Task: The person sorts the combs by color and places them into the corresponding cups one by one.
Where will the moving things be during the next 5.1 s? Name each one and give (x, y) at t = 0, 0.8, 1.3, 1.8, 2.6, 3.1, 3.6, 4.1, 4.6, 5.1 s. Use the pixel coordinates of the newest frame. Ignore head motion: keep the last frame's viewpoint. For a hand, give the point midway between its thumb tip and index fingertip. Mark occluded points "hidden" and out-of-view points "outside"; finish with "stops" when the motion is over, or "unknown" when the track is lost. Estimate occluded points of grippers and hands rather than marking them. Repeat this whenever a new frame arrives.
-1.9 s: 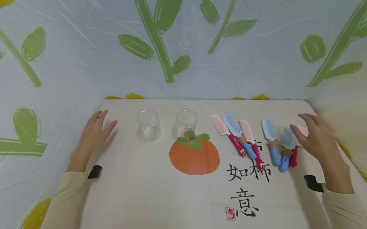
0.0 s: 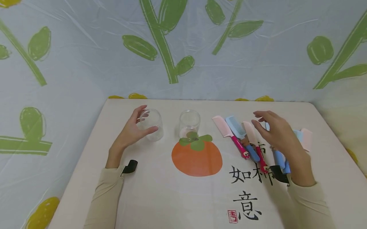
pink comb with magenta handle: (230, 134) (230, 134) (230, 134) (225, 135) (226, 136) (228, 133) (229, 129) (229, 123) (223, 117) (211, 111)
right hand: (260, 119) (245, 131) (238, 136) (235, 139) (236, 137) (237, 133) (238, 129) (237, 125) (229, 118) (219, 114)

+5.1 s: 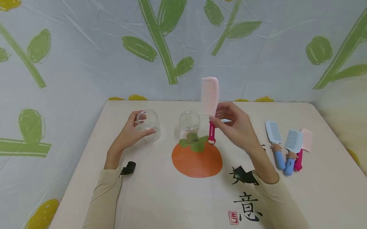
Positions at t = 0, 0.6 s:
pink comb with magenta handle: (211, 111) (196, 102)
right hand: (219, 115) (204, 105)

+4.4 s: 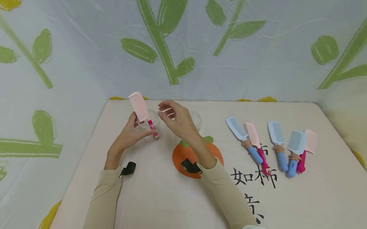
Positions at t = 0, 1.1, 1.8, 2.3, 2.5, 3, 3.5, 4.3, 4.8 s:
right hand: (164, 110) (197, 115) (216, 118) (231, 119) (236, 120) (247, 123) (257, 131) (263, 140) (263, 143)

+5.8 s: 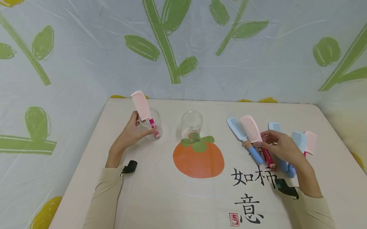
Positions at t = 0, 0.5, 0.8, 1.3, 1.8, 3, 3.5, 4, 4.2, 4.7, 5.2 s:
pink comb with magenta handle: (258, 141) (265, 131) (267, 127) (269, 124) (268, 122) (241, 122) (226, 120) (214, 118) (209, 116) (196, 110) (185, 102)
right hand: (265, 140) (272, 132) (275, 128) (277, 124) (274, 123) (247, 123) (232, 122) (221, 120) (215, 118) (202, 111) (191, 105)

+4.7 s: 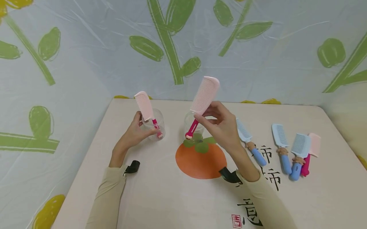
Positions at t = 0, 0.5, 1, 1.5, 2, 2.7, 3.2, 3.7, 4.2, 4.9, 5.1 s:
pink comb with magenta handle: (199, 110) (189, 102) (183, 95) (173, 93) (161, 100) (152, 113) (151, 115) stops
right hand: (206, 112) (194, 105) (187, 98) (178, 96) (166, 102) (157, 111) (158, 114) (160, 114) (162, 120) (183, 121) (190, 122)

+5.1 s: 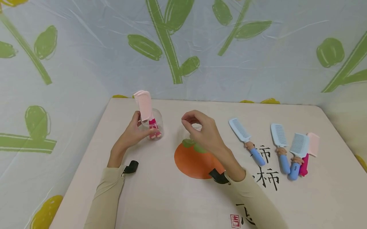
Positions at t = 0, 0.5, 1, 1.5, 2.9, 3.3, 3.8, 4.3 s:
right hand: (189, 122) (206, 123) (226, 122) (252, 121) (309, 135) (317, 142) (316, 147) (317, 151)

